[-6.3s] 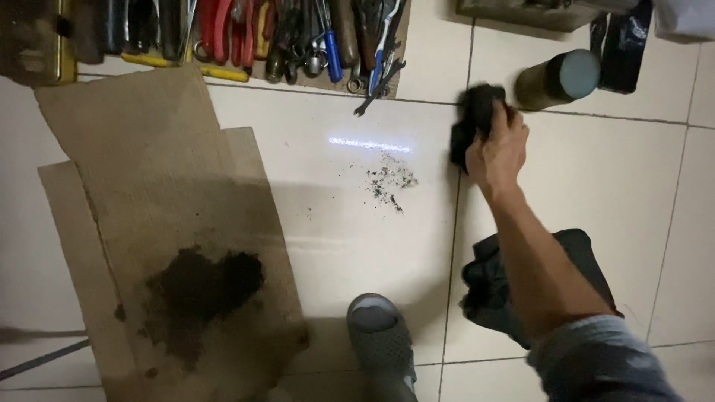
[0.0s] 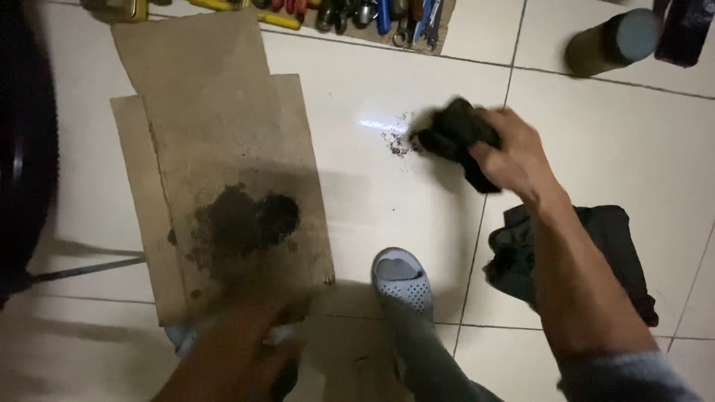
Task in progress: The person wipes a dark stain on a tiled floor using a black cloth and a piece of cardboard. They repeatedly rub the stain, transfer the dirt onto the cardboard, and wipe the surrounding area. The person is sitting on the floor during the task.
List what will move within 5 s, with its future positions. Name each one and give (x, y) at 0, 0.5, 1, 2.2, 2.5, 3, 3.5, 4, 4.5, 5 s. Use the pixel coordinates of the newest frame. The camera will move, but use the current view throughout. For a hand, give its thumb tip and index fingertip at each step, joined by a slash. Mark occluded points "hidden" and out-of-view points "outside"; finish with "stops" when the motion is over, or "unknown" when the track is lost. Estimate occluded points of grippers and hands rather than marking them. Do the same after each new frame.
black wiping cloth: (460, 138) (412, 141) (390, 173) (446, 141) (443, 135) (436, 136) (407, 133) (419, 117) (312, 155) (320, 148)
stained brown cardboard sheet: (221, 179) (221, 179) (221, 179) (228, 175) (224, 174) (221, 168) (220, 170) (217, 182) (207, 192) (203, 199)
left hand: (321, 311)/(312, 285) (411, 166)/(395, 164) (377, 185)/(368, 178) (175, 167)/(112, 180) (176, 181)/(148, 186) (174, 184)/(158, 179) (181, 188)/(167, 180) (175, 196)/(162, 187) (161, 211)/(150, 202) (155, 220)/(144, 215)
right hand: (471, 149)/(468, 115) (411, 167)/(429, 133) (392, 202)/(391, 170) (409, 158)/(459, 126) (437, 153)/(455, 115) (428, 150)/(448, 115) (394, 154)/(414, 125) (411, 131)/(432, 99) (312, 166)/(322, 132) (336, 173)/(331, 132)

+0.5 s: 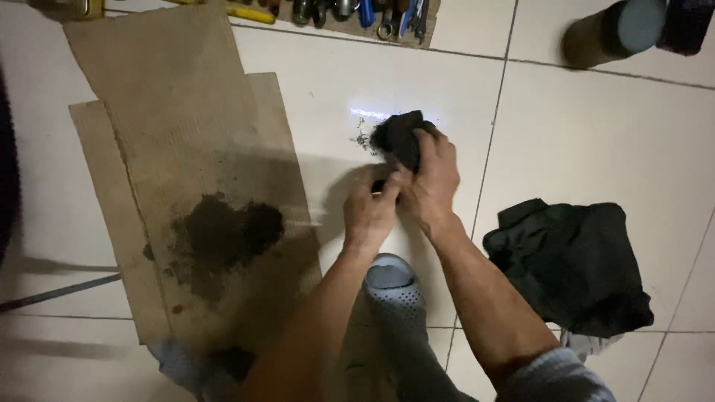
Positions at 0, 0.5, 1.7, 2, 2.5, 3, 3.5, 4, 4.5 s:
black wiping cloth: (400, 141) (377, 175) (437, 139) (434, 133) (426, 134) (396, 131) (408, 113) (291, 161) (301, 151)
stained brown cardboard sheet: (195, 184) (195, 184) (206, 180) (202, 179) (194, 175) (191, 179) (188, 193) (178, 205) (174, 212)
left hand: (399, 170)/(383, 166) (364, 189)/(354, 181) (146, 175)/(78, 191) (147, 191)/(118, 195) (140, 197)/(123, 192) (146, 203)/(130, 194) (139, 213)/(125, 202) (125, 229)/(113, 219) (120, 239)/(108, 234)
right hand: (400, 168)/(419, 132) (382, 205)/(379, 171) (398, 158)/(451, 122) (428, 152)/(447, 110) (419, 149)/(439, 111) (382, 154)/(402, 122) (399, 129)/(421, 94) (292, 173)/(301, 135) (320, 177)/(312, 133)

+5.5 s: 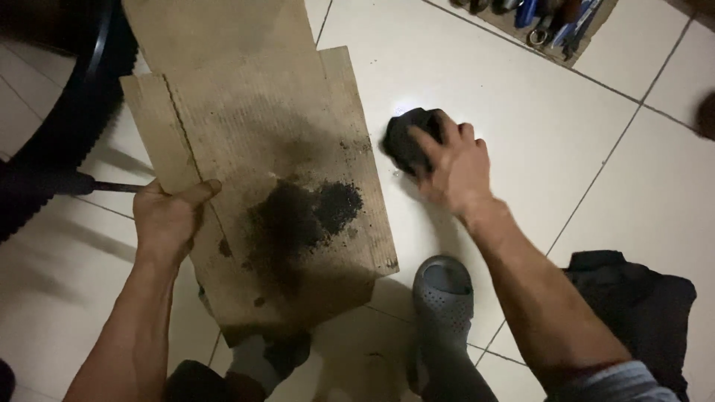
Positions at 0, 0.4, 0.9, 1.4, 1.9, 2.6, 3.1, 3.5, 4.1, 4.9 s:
black wiping cloth: (413, 140) (415, 119) (389, 157) (381, 157) (398, 79) (377, 150) (286, 12) (350, 36) (361, 15) (371, 12)
stained brown cardboard sheet: (263, 159) (268, 160) (254, 167) (237, 181) (237, 186) (236, 200) (244, 189) (258, 188) (269, 194) (268, 198)
left hand: (219, 182)/(204, 170) (223, 182)/(212, 175) (212, 195)/(208, 192) (204, 210)/(196, 208) (198, 216)/(189, 212) (182, 229)/(178, 223) (192, 225)/(192, 232) (213, 223)/(209, 241) (215, 231)/(214, 235) (221, 234)/(221, 251)
right hand: (406, 166)/(409, 124) (417, 141)/(403, 109) (393, 184)/(396, 141) (381, 194)/(366, 150) (404, 121)/(395, 63) (374, 162)/(353, 139) (280, 35)/outside (366, 64)/(344, 19) (371, 28)/outside (371, 20)/outside

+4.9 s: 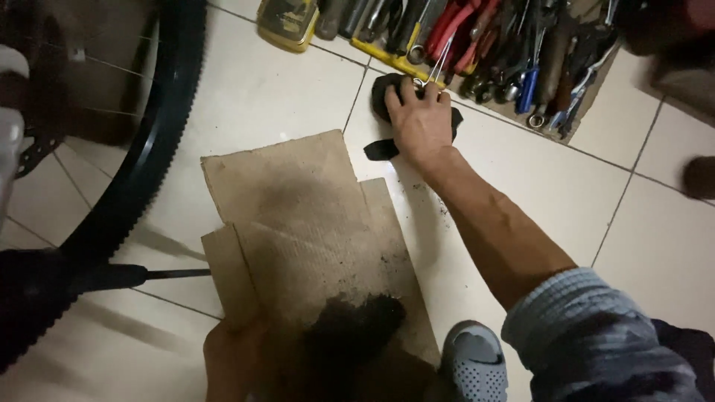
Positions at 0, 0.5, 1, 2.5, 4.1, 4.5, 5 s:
black wiping cloth: (402, 107) (393, 98) (332, 82) (222, 148) (437, 133) (442, 154) (418, 157)
stained brown cardboard sheet: (313, 275) (315, 277) (319, 285) (292, 293) (311, 308) (315, 299) (317, 308)
silver scissor-like forceps: (438, 69) (442, 54) (448, 67) stops
left hand: (271, 316)/(266, 332) (272, 316)/(266, 326) (302, 335)/(296, 350) (261, 343)/(238, 329) outside/(249, 397) (268, 364)/(264, 369) (279, 358)/(278, 370)
right hand: (403, 114)/(395, 87) (405, 114)/(391, 79) (340, 109)/(312, 64) (205, 165)/(180, 169) (447, 137)/(433, 114) (459, 164)/(443, 140) (428, 183)/(414, 157)

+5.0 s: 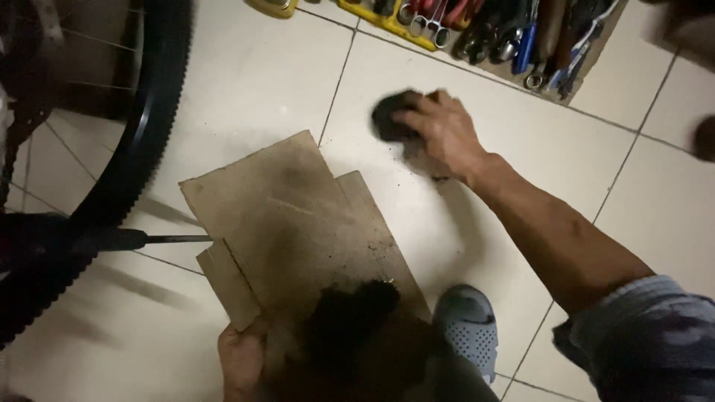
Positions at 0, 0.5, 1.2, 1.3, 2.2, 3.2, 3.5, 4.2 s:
black wiping cloth: (400, 118) (381, 137) (443, 160) (443, 150) (514, 156) (417, 179) (426, 202) (453, 134)
stained brown cardboard sheet: (307, 268) (301, 266) (307, 266) (308, 267) (313, 235) (322, 228) (313, 224) (323, 226)
left hand: (272, 312)/(271, 322) (275, 310)/(273, 311) (281, 307)/(276, 311) (281, 308)/(278, 314) (285, 273)/(277, 277) (290, 257)/(283, 249) (279, 255)/(270, 250) (280, 256)/(273, 253)
right hand: (410, 145)/(395, 118) (376, 166)/(369, 165) (426, 184)/(427, 154) (434, 171)/(429, 140) (503, 176)/(530, 152) (426, 192)/(406, 195) (432, 213)/(434, 190) (419, 142)/(426, 114)

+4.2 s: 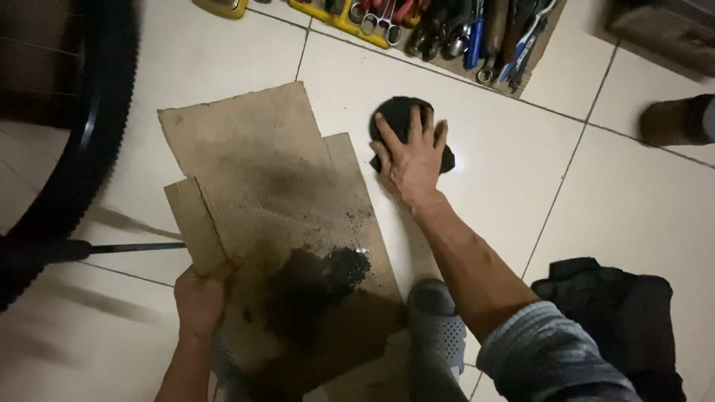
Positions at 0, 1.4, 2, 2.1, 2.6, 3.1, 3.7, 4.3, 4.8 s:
black wiping cloth: (407, 132) (352, 272) (309, 326) (306, 313) (333, 327) (415, 285) (424, 223) (419, 186) (404, 135)
left hand: (236, 262)/(231, 258) (239, 278)/(230, 273) (288, 313)/(282, 270) (276, 284)/(288, 259) (306, 284)/(338, 257) (373, 254)/(353, 237) (391, 197)/(395, 184) (412, 200)/(385, 154) (387, 148)/(369, 80)
right hand: (375, 141)/(379, 113) (364, 240)/(339, 242) (293, 321)/(291, 298) (297, 314)/(299, 288) (349, 323)/(363, 248) (420, 288)/(430, 235) (445, 218)/(453, 198) (439, 201)/(449, 166) (435, 152)/(438, 117)

